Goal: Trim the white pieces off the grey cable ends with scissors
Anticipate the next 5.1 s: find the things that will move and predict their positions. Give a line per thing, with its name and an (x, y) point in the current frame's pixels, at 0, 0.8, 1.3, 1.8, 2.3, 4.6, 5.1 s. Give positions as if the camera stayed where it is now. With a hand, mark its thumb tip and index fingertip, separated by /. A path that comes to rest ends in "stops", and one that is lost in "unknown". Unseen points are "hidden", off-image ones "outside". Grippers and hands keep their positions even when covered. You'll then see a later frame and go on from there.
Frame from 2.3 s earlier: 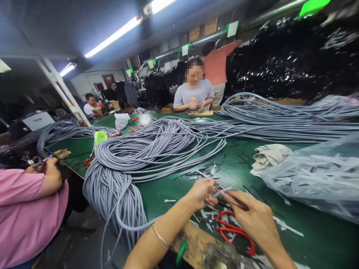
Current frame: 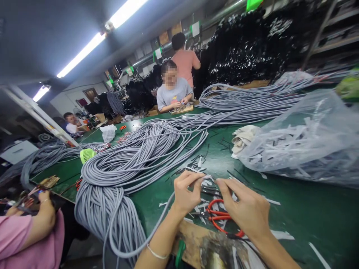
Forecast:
grey cable: (160, 220) (164, 220) (164, 216) (163, 215) (160, 215) (155, 232) (158, 222)
left hand: (201, 177)/(208, 176) (205, 179)/(212, 177) (202, 179)/(210, 177) (202, 180)/(210, 179) (201, 179)/(209, 180) (205, 180)/(209, 177) (208, 189)/(214, 188)
right hand: (220, 180)/(215, 182) (223, 178)/(221, 178) (224, 177)/(219, 180) (224, 178)/(218, 180) (220, 179)/(216, 183) (214, 181)/(216, 185) (262, 164)/(258, 175)

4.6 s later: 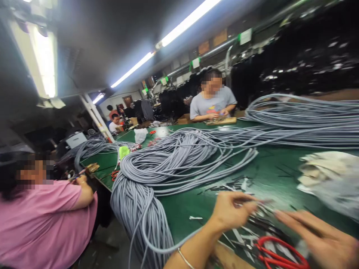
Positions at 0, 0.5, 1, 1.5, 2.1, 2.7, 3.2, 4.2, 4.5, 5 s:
red-handled scissors: (273, 252) (273, 252) (273, 252) (273, 252) (273, 252) (273, 252) (273, 252) (270, 229) (274, 228) (273, 227)
grey cable: (185, 241) (189, 232) (199, 224) (207, 218) (190, 237) (188, 237) (189, 235) (185, 235) (188, 233) (191, 234)
thin black blade tool: hidden outside (279, 228) (296, 225) (318, 221) hidden hidden hidden hidden hidden
left hand: (255, 205)/(261, 202) (259, 217)/(269, 218) (250, 206)/(260, 208) (253, 214)/(273, 226) (271, 208)/(267, 205) (256, 202)/(241, 203) (245, 193)/(235, 199) (231, 185)/(226, 196) (232, 186)/(227, 200) (252, 201)/(246, 218)
right hand: (271, 209)/(273, 215) outside (272, 208)/(260, 217) (283, 215)/(272, 227) (287, 202)/(294, 225) (280, 216)/(264, 215) (274, 225)/(269, 223) (255, 222)/(262, 217) (254, 217)/(266, 220) (253, 219)/(253, 220)

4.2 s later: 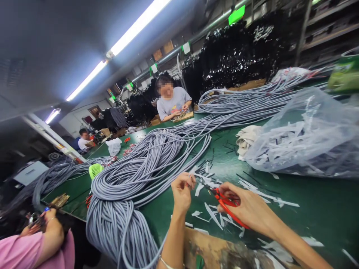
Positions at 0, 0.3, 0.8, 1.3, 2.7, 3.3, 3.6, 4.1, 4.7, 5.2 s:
red-handled scissors: (225, 203) (227, 202) (226, 202) (229, 202) (234, 209) (226, 205) (225, 206) (229, 209) (230, 203) (233, 194)
grey cable: (163, 245) (165, 241) (168, 240) (168, 236) (175, 233) (166, 246) stops
left hand: (191, 178)/(191, 188) (192, 179)/(193, 191) (207, 186)/(208, 202) (197, 183)/(204, 198) (218, 192)/(226, 188) (212, 180)/(214, 187) (217, 183)/(214, 194) (211, 180)/(209, 185) (200, 177)/(198, 173) (196, 181)/(199, 182)
right hand: (216, 202)/(220, 195) (214, 198)/(222, 197) (212, 201)/(214, 201) (211, 194)/(215, 194) (222, 183)/(232, 200) (217, 186)/(221, 201) (217, 185)/(221, 203) (216, 184)/(218, 196) (229, 201)/(225, 206) (245, 198)/(238, 198)

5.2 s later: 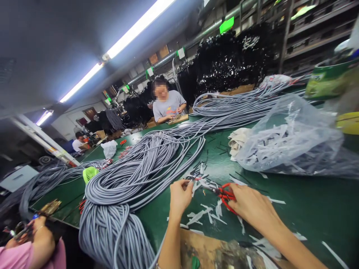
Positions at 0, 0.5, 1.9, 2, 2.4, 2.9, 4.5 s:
red-handled scissors: (225, 194) (217, 188) (222, 191) (229, 188) (232, 184) (225, 198) (242, 198)
grey cable: (160, 248) (166, 232) (165, 242) (166, 243) (156, 256) outside outside
left hand: (191, 182)/(194, 184) (190, 181)/(191, 182) (210, 188)/(209, 190) (212, 190)/(213, 192) (204, 183)/(207, 189) (201, 188)/(206, 199) unknown
right hand: (237, 198)/(231, 198) (209, 187)/(218, 194) (206, 189)/(217, 192) (209, 186)/(220, 187) (213, 186)/(225, 185) (208, 209)/(219, 200) unknown

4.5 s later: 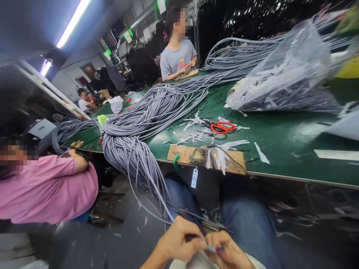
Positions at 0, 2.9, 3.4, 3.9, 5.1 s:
grey cable: hidden (168, 128) (82, 93) hidden (161, 135)
left hand: (209, 247)/(208, 254) (162, 123)/(160, 126) (90, 93)/(94, 97) unknown

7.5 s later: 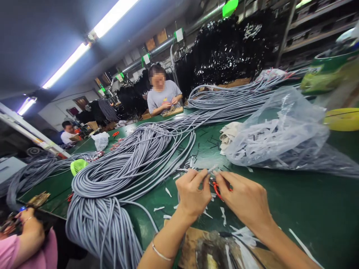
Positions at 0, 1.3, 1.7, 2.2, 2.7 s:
thin black blade tool: (227, 184) (226, 183) (230, 174) (234, 179) (235, 168)
left hand: (206, 174)/(211, 172) (200, 168)/(207, 172) (212, 171)/(213, 186) (215, 178)/(210, 188) (212, 174)/(214, 178)
right hand: (218, 171)/(216, 177) (209, 175)/(208, 176) (216, 171)/(214, 173) (211, 176)/(220, 180) (219, 164)/(220, 165)

